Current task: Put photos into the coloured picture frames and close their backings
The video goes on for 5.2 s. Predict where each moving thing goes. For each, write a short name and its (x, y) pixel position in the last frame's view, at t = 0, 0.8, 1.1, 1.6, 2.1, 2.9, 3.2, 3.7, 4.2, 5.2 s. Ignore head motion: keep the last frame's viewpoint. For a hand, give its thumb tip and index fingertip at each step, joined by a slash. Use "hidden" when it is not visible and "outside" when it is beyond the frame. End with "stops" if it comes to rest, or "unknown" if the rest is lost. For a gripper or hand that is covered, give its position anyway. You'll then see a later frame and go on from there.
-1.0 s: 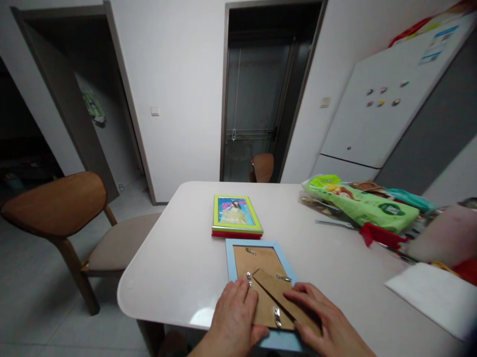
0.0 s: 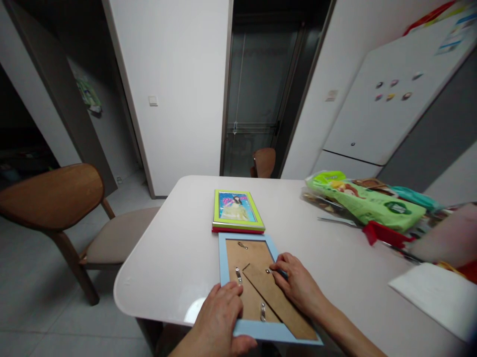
light blue picture frame: (261, 282) (254, 283) (253, 280) (253, 282) (256, 284) (256, 284) (258, 279) (263, 277) (344, 257) (336, 268)
left hand: (254, 353)/(246, 313) (252, 351)/(243, 320) (255, 353)/(244, 323) (251, 353)/(243, 319) (250, 353)/(241, 322) outside/(255, 317) (285, 334)/(288, 315) (314, 325)/(318, 304) (319, 284)/(304, 250) (234, 235)/(231, 236)
right hand: (274, 270)/(269, 271) (243, 272)/(239, 274) (233, 280)/(232, 287) (243, 242)/(244, 247) (249, 265)/(248, 270) (271, 309)/(257, 310) (308, 292)/(295, 277) (322, 307)/(308, 298) (365, 274)/(350, 262) (239, 228)/(235, 226)

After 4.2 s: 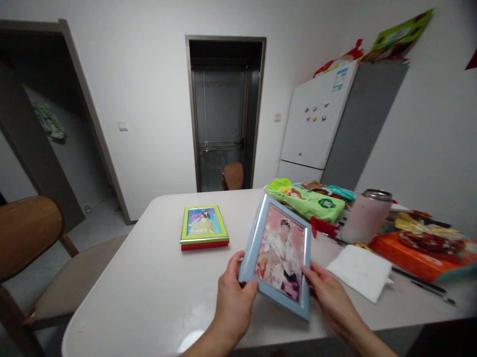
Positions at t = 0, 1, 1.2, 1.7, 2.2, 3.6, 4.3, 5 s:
light blue picture frame: (280, 254) (284, 266) stops
lime green picture frame: (203, 223) (201, 225) (198, 227) (203, 259) (209, 306) (202, 305) (202, 303) (205, 300)
photo of a woman in a yellow dress with paper insert: (203, 221) (201, 224) (199, 226) (205, 259) hidden hidden hidden hidden
left hand: (258, 282)/(247, 254) (197, 251)/(197, 253) (190, 247)/(192, 247) (193, 273)/(193, 262) (230, 347)/(243, 330) (177, 324)/(179, 286) (177, 320)/(178, 283) (174, 323)/(177, 281)
right hand: (298, 266)/(290, 258) (203, 244)/(200, 243) (204, 250)/(202, 240) (208, 266)/(211, 245) (227, 294)/(220, 275) (197, 265)/(197, 268) (177, 313)/(177, 310) (209, 327)/(195, 329)

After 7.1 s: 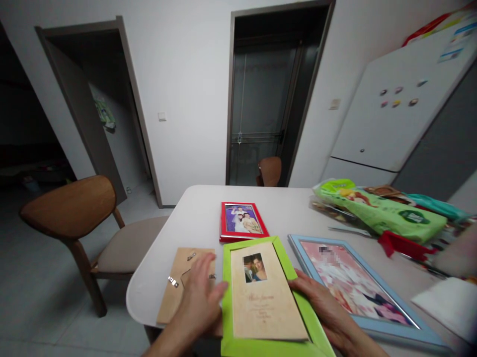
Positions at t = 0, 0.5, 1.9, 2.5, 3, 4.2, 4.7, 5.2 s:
brown backing board of the green frame: (188, 287) (188, 287) (188, 287) (188, 287) (188, 287) (260, 287) (260, 287) (263, 291)
photo of a woman in a yellow dress with paper insert: (264, 292) (224, 271) (261, 282) (264, 288) (260, 290) hidden hidden hidden
left hand: (218, 281)/(214, 256) (214, 286)/(218, 256) (242, 288)/(231, 259) (246, 332)/(250, 296) (266, 340)/(260, 304) (257, 334)/(251, 292) (259, 331)/(252, 304) outside/(252, 319)
right hand: (285, 283)/(273, 267) (287, 281)/(285, 262) (272, 266)/(264, 252) (278, 268)/(268, 256) (276, 274)/(272, 269) (289, 317)/(272, 292) (282, 318)/(269, 294) (281, 278)/(275, 278)

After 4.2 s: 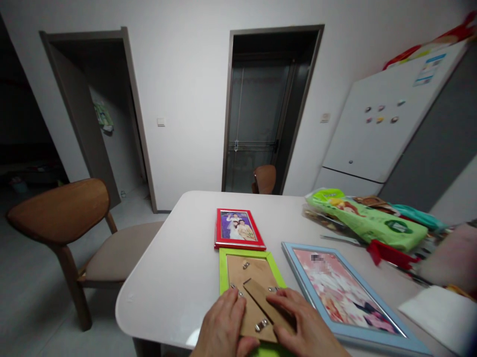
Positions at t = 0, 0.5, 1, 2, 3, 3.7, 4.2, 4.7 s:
lime green picture frame: (253, 297) (253, 297) (257, 301) (252, 296) (252, 297) (260, 302) (315, 283) (355, 290)
photo of a woman in a yellow dress with paper insert: hidden hidden hidden hidden hidden hidden (315, 279) (352, 287)
left hand: (251, 345)/(245, 301) (253, 342)/(245, 313) outside/(245, 330) outside/(246, 334) outside/(242, 336) outside/(260, 334) (338, 333)/(294, 279) (338, 329)/(335, 298)
right hand: (282, 327)/(265, 301) (275, 328)/(262, 304) (275, 286)/(269, 286) (233, 292)/(231, 299) (244, 281)/(244, 284) (291, 306)/(281, 287) (329, 292)/(318, 272) (378, 283)/(370, 272)

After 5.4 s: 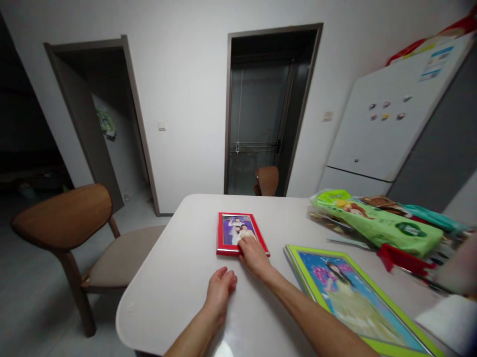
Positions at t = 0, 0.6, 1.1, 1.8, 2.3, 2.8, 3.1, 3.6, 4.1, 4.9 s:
red picture frame: (241, 233) (257, 282) (252, 324) (250, 320) (249, 320) (249, 318) (247, 319) (246, 316) (255, 328) (256, 317)
brown backing board of the red frame: hidden (255, 283) (252, 321) (247, 316) (247, 316) (247, 316) (247, 316) (245, 312) (219, 297) (170, 305)
purple wedding photo with paper insert: (240, 231) hidden hidden hidden hidden hidden hidden hidden (259, 322) (256, 313)
left hand: (234, 267)/(230, 266) (262, 349)/(262, 307) outside (220, 313)/(216, 279) (216, 313)/(217, 281) (216, 313)/(216, 279) (217, 313)/(217, 280) (219, 311)/(215, 279) (199, 280)/(203, 285) (236, 300)/(224, 268)
right hand: (241, 255)/(236, 248) (287, 288)/(276, 263) (283, 321)/(273, 301) (267, 300)/(261, 298) (227, 288)/(225, 291) (241, 281)/(234, 271) outside/(245, 351) (253, 321)/(244, 298) (255, 295)/(252, 277) (279, 290)/(283, 268)

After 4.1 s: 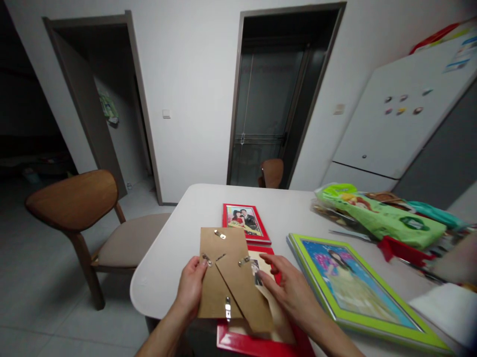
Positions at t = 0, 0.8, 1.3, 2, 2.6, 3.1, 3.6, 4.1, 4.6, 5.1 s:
red picture frame: (261, 302) (264, 292) (266, 292) (262, 293) stops
brown backing board of the red frame: (229, 275) (184, 279) (184, 279) (184, 279) (184, 279) (184, 279) (184, 279) (189, 281) (215, 279) (260, 283)
purple wedding photo with paper insert: (265, 297) (263, 289) (223, 271) (219, 285) (234, 247) (273, 293) (261, 289) (260, 283) (260, 283) hidden
left hand: (209, 260)/(211, 265) (244, 278)/(232, 250) (213, 262)/(213, 238) (198, 285)/(200, 263) (221, 280)/(226, 255) (239, 298)/(238, 273) (246, 330)/(252, 303) (172, 325)/(181, 285) (203, 322)/(205, 288) (248, 324)/(249, 302)
right hand: (262, 274)/(258, 259) (285, 271)/(288, 253) (285, 270)/(285, 254) (265, 277)/(262, 264) (243, 256)/(236, 250) (281, 269)/(277, 252) (270, 267)/(266, 258) (210, 307)/(209, 284) (235, 306)/(224, 275) (276, 309)/(266, 288)

